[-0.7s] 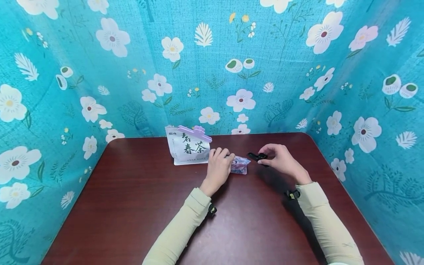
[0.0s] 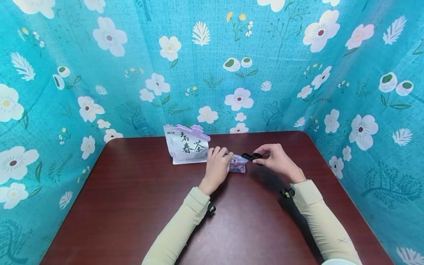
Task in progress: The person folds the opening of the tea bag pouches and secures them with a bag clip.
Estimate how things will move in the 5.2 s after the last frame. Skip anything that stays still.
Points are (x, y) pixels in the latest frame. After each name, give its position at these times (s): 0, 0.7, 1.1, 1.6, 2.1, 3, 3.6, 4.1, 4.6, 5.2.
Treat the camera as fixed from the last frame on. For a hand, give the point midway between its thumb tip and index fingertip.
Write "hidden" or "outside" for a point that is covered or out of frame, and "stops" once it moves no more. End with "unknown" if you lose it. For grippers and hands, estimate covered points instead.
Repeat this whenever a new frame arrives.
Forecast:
black bag clip: (251, 157) (251, 157) (251, 157) (249, 157) (248, 158) (242, 157) (242, 155) (239, 153) (238, 153) (235, 153)
left hand: (236, 155) (236, 155) (236, 154) (236, 155) (236, 155) (235, 154) (232, 152) (230, 152) stops
right hand: (257, 159) (258, 159) (257, 159) (255, 159) (253, 160) (248, 159) (248, 158) (243, 155) (244, 155) (240, 153)

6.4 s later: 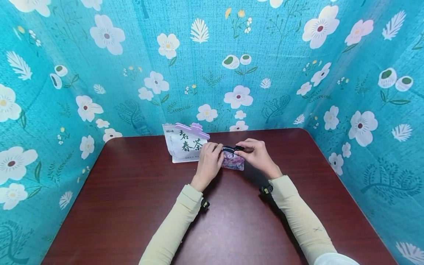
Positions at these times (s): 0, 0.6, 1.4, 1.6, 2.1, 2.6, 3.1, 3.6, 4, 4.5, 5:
small purple tea pouch: (233, 160) (233, 160) (234, 160) (234, 159) (234, 159) (234, 159) (233, 158) (236, 156) (241, 150) stops
black bag clip: (233, 149) (233, 148) (234, 148) (234, 148) (234, 148) (234, 148) (233, 148) (236, 146) (240, 139) stops
left hand: (227, 148) (226, 148) (226, 149) (226, 149) (227, 150) (227, 149) (228, 149) (232, 147) (236, 139) stops
right hand: (240, 150) (238, 148) (239, 148) (240, 148) (241, 149) (240, 148) (236, 147) (241, 146) (245, 139) stops

